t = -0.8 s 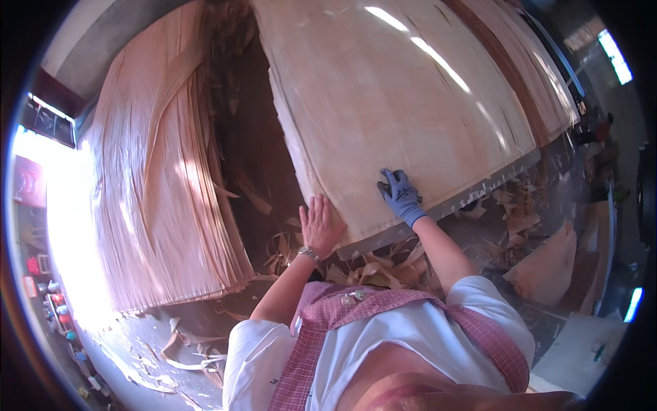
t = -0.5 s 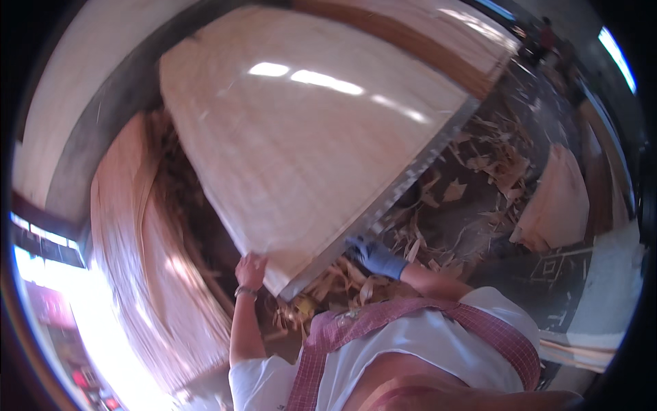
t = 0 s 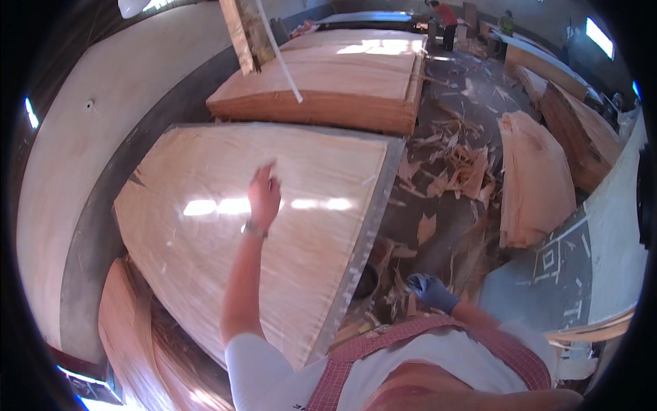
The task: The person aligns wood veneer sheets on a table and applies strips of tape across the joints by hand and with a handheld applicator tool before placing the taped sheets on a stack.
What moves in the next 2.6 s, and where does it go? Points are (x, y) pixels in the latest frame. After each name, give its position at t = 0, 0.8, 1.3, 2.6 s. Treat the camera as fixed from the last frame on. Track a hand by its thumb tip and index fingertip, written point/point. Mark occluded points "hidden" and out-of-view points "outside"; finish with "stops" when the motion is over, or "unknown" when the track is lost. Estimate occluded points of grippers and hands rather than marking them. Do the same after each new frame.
white tape strip: (279, 55) outside (355, 33) (394, 265)
left hand: (274, 178)/(273, 165) (309, 21)/(314, 25) (324, 54)/(326, 51) (362, 298)/(362, 304)
right hand: (412, 288)/(412, 282) (373, 58)/(372, 51) (347, 36)/(343, 42) (414, 237)/(409, 237)

